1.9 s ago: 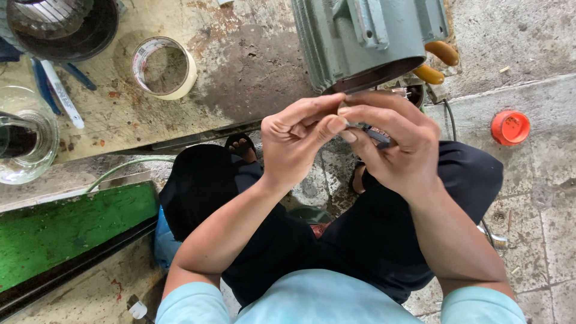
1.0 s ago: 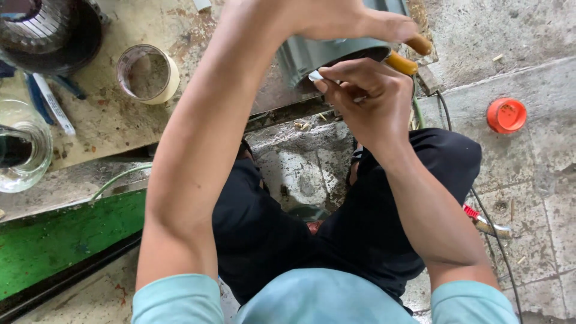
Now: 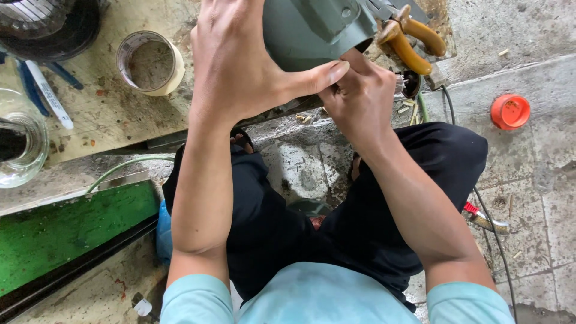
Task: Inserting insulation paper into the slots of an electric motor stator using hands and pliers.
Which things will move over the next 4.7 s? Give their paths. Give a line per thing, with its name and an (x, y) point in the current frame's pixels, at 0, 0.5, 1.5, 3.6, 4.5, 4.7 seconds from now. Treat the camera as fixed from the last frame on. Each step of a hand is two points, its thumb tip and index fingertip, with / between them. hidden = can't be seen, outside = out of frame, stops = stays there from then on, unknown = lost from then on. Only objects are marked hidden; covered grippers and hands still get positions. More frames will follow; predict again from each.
grey motor stator housing: (315, 27) (316, 28) (309, 32) (299, 36) stops
white insulation paper piece: hidden hidden hidden hidden (397, 19) (360, 104)
left hand: (341, 57)/outside (342, 58)/outside (334, 68)/outside (273, 54)/outside (376, 138)/(386, 130) (375, 139)/(363, 83)
right hand: (326, 75)/(334, 80) (334, 73)/(331, 70) (311, 90)/(319, 81) (390, 45)/(400, 53) (406, 22)/(407, 27) (377, 103)/(384, 105)

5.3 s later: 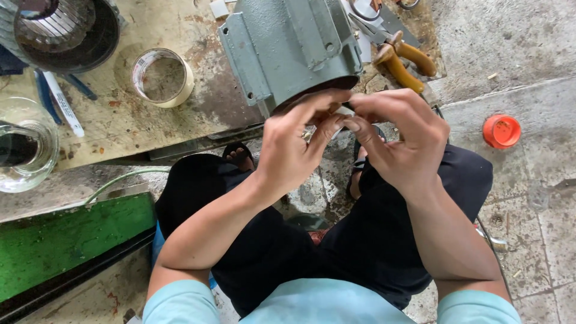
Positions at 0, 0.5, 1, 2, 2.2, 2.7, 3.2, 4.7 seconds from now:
yellow-handled pliers: (391, 51) (391, 51) (391, 51) (391, 51) (391, 51) (391, 51) (387, 51) (400, 102)
white insulation paper piece: (345, 112) (355, 121) (352, 114) (348, 116) (342, 117) (346, 115) (352, 113) (338, 116)
left hand: (342, 122)/(342, 93) (343, 123)/(348, 106) (341, 124)/(346, 105) (344, 116)/(337, 103) (337, 113)/(337, 104) (342, 124)/(343, 108) (348, 124)/(352, 99) (340, 128)/(339, 104)
right hand: (347, 120)/(356, 101) (365, 127)/(365, 117) (355, 119)/(358, 113) (348, 116)/(356, 111) (346, 121)/(350, 113) (345, 124)/(353, 117) (370, 66)/(394, 24) (369, 128)/(378, 83)

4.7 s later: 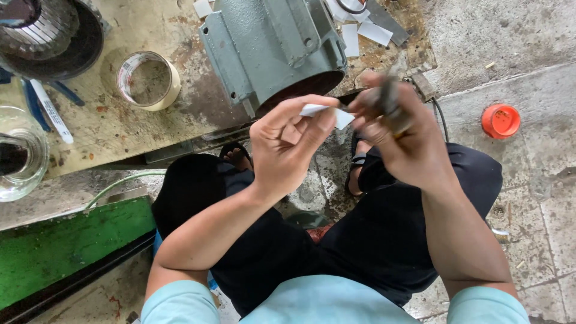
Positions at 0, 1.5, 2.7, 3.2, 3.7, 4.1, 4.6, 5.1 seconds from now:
yellow-handled pliers: (390, 97) (388, 122) (390, 109) (369, 132) (408, 50) (373, 37) stops
white insulation paper piece: (329, 114) (348, 121) (341, 116) (341, 112) (351, 108) (349, 122) (353, 113) (349, 117)
left hand: (331, 126)/(329, 102) (341, 129)/(343, 112) (335, 125)/(335, 103) (337, 123)/(333, 99) (342, 118)/(345, 93) (341, 122)/(342, 83) (348, 125)/(347, 104) (344, 129)/(343, 107)
right hand: (362, 124)/(368, 79) (354, 123)/(359, 115) (355, 136)/(356, 125) (347, 145)/(347, 116) (390, 54)/(433, 25) (365, 86)/(366, 90) (358, 113)/(370, 103) (355, 114)/(357, 99)

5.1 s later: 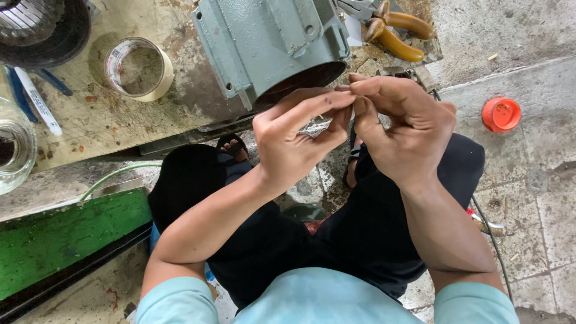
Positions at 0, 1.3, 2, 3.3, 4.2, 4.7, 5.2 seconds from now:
grey motor stator housing: (272, 41) (272, 41) (272, 41) (289, 39) (286, 39) (286, 40) (280, 45)
white insulation paper piece: (352, 106) (342, 102) (341, 114) hidden hidden hidden hidden
left hand: (345, 120)/(346, 96) (339, 117)/(335, 95) (334, 128)/(330, 102) (307, 63)/outside (302, 63)/outside (297, 64)/outside (293, 70)/outside
right hand: (358, 104)/(361, 87) (349, 105)/(362, 91) (344, 118)/(354, 110) (312, 72)/(312, 73) (302, 65)/(308, 60) (304, 84)/(312, 73) (300, 78)/(316, 72)

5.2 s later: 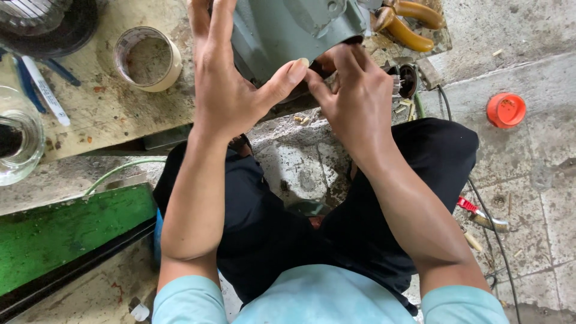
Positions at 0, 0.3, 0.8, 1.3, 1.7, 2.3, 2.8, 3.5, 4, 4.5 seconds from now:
grey motor stator housing: (295, 31) (294, 34) (297, 32) (280, 30) (286, 22) stops
white insulation paper piece: hidden hidden hidden hidden outside outside outside (356, 95) (352, 85) (338, 85)
left hand: (305, 60)/outside (299, 58)/outside (295, 65)/outside (264, 50)/outside (276, 56)/outside (343, 108)/(367, 104) (349, 82)/(342, 41) (346, 98)/(346, 80) (342, 102)/(344, 80) (337, 95)/(332, 81)
right hand: (310, 70)/(327, 64) (315, 59)/(318, 53) (303, 74)/(318, 64) outside outside outside outside (370, 97)/(363, 82) (352, 95)/(356, 85) (344, 85)/(347, 78)

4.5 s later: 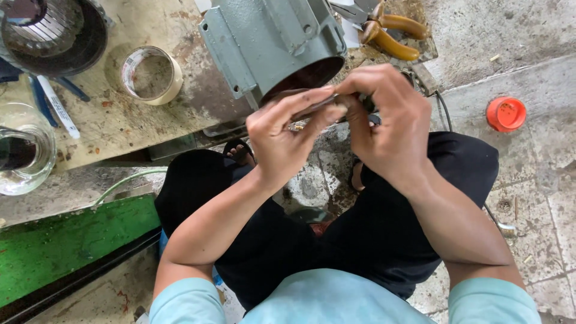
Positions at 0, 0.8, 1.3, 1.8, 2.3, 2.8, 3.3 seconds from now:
yellow-handled pliers: (374, 25) (380, 26) (439, 16) (373, 126) (390, 109) (411, 100) (402, 112)
white insulation paper piece: (333, 97) (332, 101) (341, 98) (343, 99) (328, 97) (359, 112) (356, 107)
left hand: (332, 107)/(326, 93) (324, 105)/(327, 86) (337, 112)/(336, 87) (338, 109)/(336, 90) (344, 109)/(348, 89) (352, 118)/(360, 100) (345, 118)/(352, 102)
right hand: (339, 97)/(341, 90) (365, 48)/(391, 6) (411, 41)/(420, 16) (356, 141)/(348, 113) (359, 125)/(367, 81) (372, 112)/(367, 107) (359, 116)/(363, 104)

